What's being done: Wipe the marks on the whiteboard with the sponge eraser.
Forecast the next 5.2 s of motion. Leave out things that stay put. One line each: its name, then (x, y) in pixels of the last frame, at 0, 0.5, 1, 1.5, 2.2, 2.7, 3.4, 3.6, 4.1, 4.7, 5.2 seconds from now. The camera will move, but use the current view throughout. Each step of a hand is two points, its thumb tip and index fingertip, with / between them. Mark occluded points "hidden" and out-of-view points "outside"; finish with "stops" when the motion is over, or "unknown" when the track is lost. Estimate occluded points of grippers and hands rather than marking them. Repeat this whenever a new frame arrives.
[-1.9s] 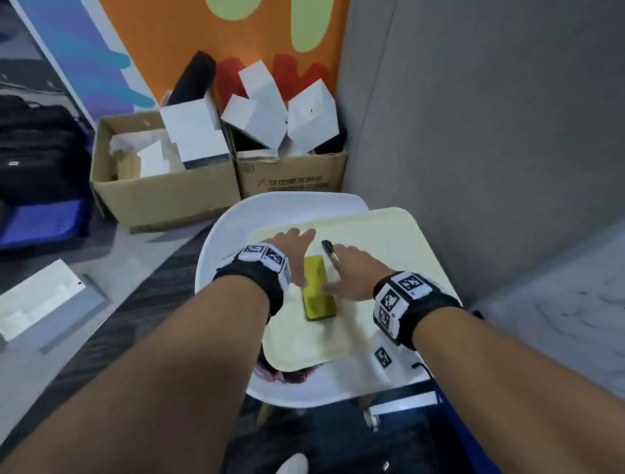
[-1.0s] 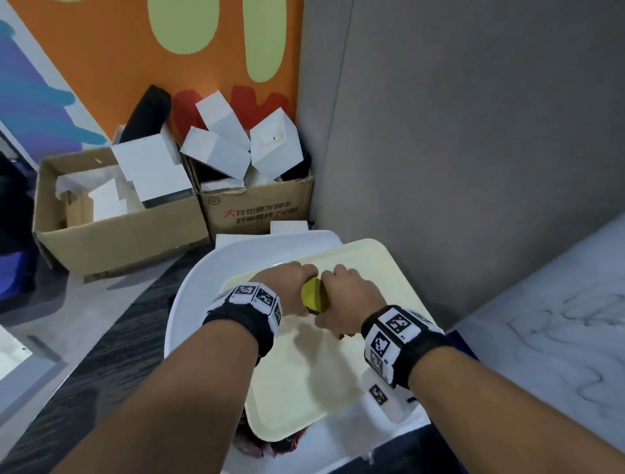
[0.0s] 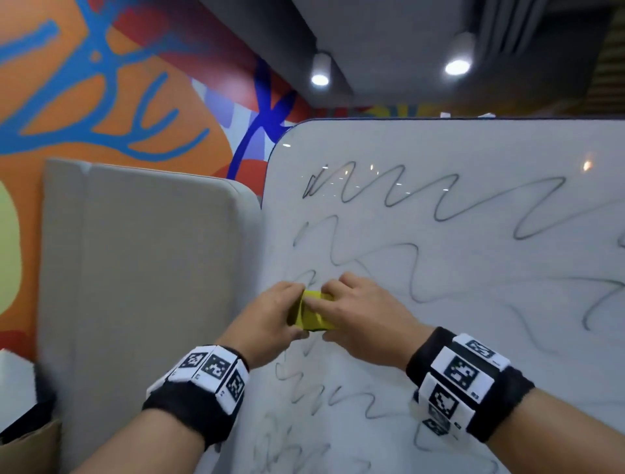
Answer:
yellow sponge eraser: (312, 310) (320, 266) (317, 208) (329, 171) (331, 179) (367, 156) (342, 206) (340, 199) (315, 249) (339, 204) (324, 223)
left hand: (308, 332)/(308, 291) (316, 285)/(315, 250) (282, 224)/(294, 181) (300, 163)/(275, 140) (290, 176)/(277, 146) (306, 177)/(282, 149) (306, 193)/(298, 161) (293, 197)/(300, 164) (285, 212)/(302, 174) (301, 233)/(299, 187) (311, 283)/(285, 231)
right hand: (328, 346)/(311, 306) (336, 287)/(320, 265) (333, 229)/(313, 201) (340, 197)/(325, 168) (350, 202)/(327, 176) (376, 181)/(363, 152) (359, 225)/(339, 204) (351, 223)/(337, 198) (330, 267)/(312, 249) (351, 226)/(333, 203) (339, 241)/(320, 222)

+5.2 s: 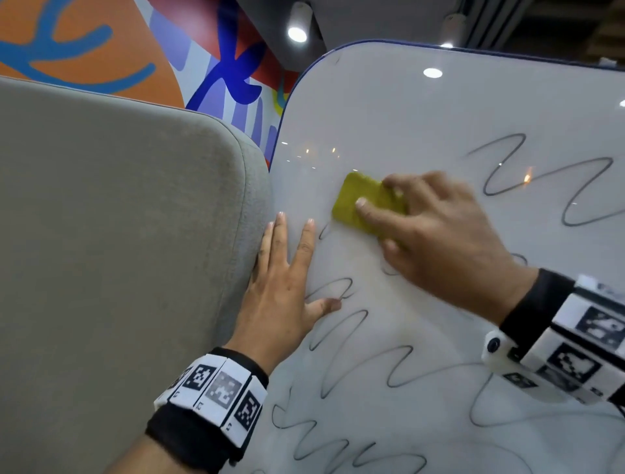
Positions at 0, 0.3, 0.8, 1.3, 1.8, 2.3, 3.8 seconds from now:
yellow sponge eraser: (373, 207) (382, 180) (341, 245) (338, 281) (343, 259) (335, 237) (348, 275)
left hand: (344, 297)/(310, 214) (344, 300)/(302, 223) (347, 311)/(293, 240) (347, 317)/(292, 244) (347, 320)/(290, 249) (343, 333)/(274, 267) (342, 374)/(272, 301)
right hand: (393, 237)/(368, 206) (395, 215)/(372, 178) (364, 270)/(335, 242) (362, 304)/(331, 282) (365, 283)/(335, 259) (358, 262)/(326, 239) (363, 297)/(338, 276)

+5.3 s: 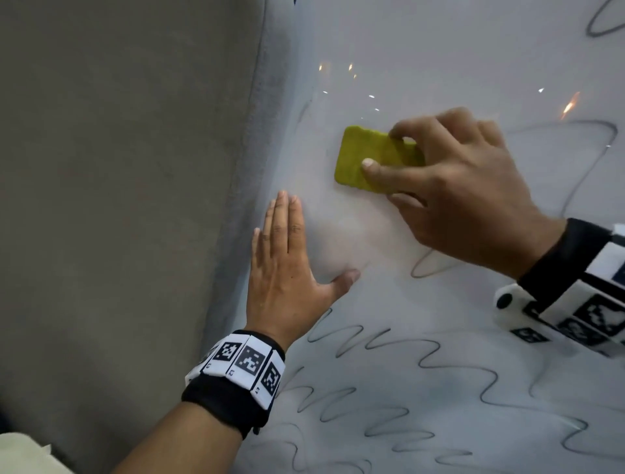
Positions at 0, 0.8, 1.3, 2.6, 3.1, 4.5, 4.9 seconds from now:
yellow sponge eraser: (382, 162) (341, 269) (337, 278) (312, 294) (306, 270) (306, 289) (302, 320)
left hand: (359, 268)/(291, 198) (351, 312)/(285, 240) (348, 316)/(284, 248) (324, 347)/(268, 281) (322, 348)/(264, 288) (316, 379)/(259, 310) (313, 381)/(257, 319)
right hand: (397, 192)/(373, 167) (357, 290)/(335, 276) (357, 295)/(332, 285) (330, 309)/(311, 300) (320, 288)/(304, 278) (325, 306)/(310, 299) (321, 341)/(303, 324)

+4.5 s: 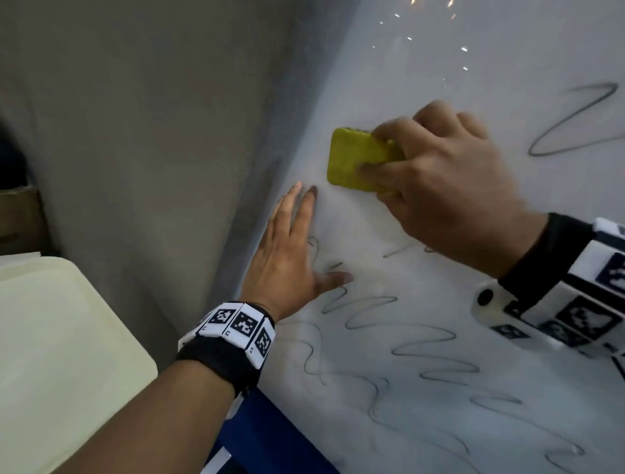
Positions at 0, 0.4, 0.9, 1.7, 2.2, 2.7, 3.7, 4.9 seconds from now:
yellow sponge eraser: (370, 162) (355, 204) (333, 231) (309, 235) (297, 255) (294, 264) (282, 308) (264, 289)
left hand: (355, 275)/(307, 187) (350, 279)/(302, 198) (343, 282)/(295, 204) (317, 306)/(273, 229) (309, 315)/(262, 239) (312, 315)/(262, 251) (296, 336)/(250, 278) (279, 347)/(238, 294)
right hand: (388, 189)/(372, 177) (371, 234)/(356, 208) (347, 253)/(336, 233) (327, 254)/(316, 239) (314, 276)/(300, 258) (315, 284)/(301, 266) (305, 325)/(281, 307) (283, 303)/(270, 291)

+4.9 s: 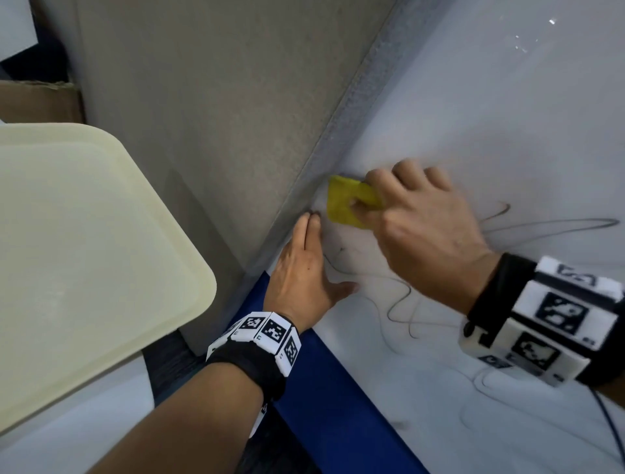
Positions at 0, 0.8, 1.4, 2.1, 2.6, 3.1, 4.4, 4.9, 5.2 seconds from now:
yellow sponge eraser: (359, 203) (333, 243) (330, 288) (344, 280) (372, 290) (419, 254) (533, 278) (566, 222) outside
left hand: (360, 283)/(314, 211) (344, 297)/(301, 219) (338, 309)/(295, 233) (349, 320)/(309, 237) (365, 319)/(329, 238) (399, 297)/(391, 232) (521, 315)/(489, 241) (577, 265)/(518, 186) outside
right hand: (383, 225)/(366, 207) (355, 260)/(344, 247) (354, 304)/(345, 295) (367, 297)/(361, 287) (406, 303)/(386, 297) (543, 204)/(530, 171) outside outside outside

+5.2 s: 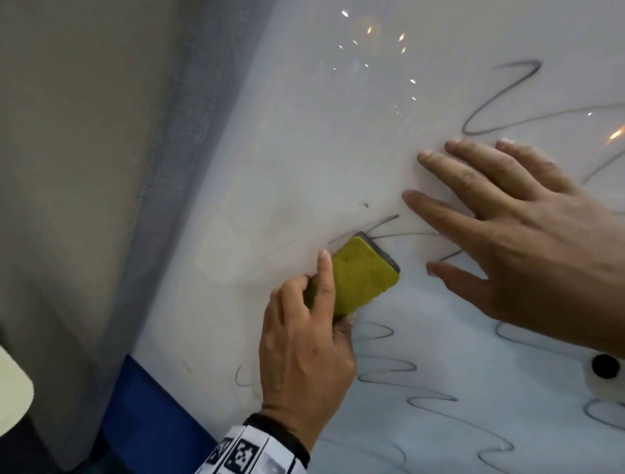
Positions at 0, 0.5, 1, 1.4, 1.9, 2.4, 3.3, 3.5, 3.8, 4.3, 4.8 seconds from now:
yellow sponge eraser: (353, 279) (337, 229) (334, 222) (356, 214) (406, 224) (451, 181) (477, 29) (517, 63) outside outside outside
left hand: (353, 318)/(322, 256) (344, 266)/(303, 211) (346, 250)/(299, 203) (366, 248)/(323, 197) (403, 262)/(374, 196) (429, 226)/(418, 146) (474, 91)/outside (485, 115)/(487, 16) (470, 36)/outside outside outside
right hand: (439, 262)/(422, 192) (442, 267)/(420, 198) (440, 270)/(415, 199) (463, 256)/(454, 159) (476, 250)/(475, 137) (524, 237)/(561, 96) (553, 223)/(621, 38) (557, 227)/(622, 56) (567, 209)/outside (544, 212)/(565, 95) (591, 132)/(587, 86)

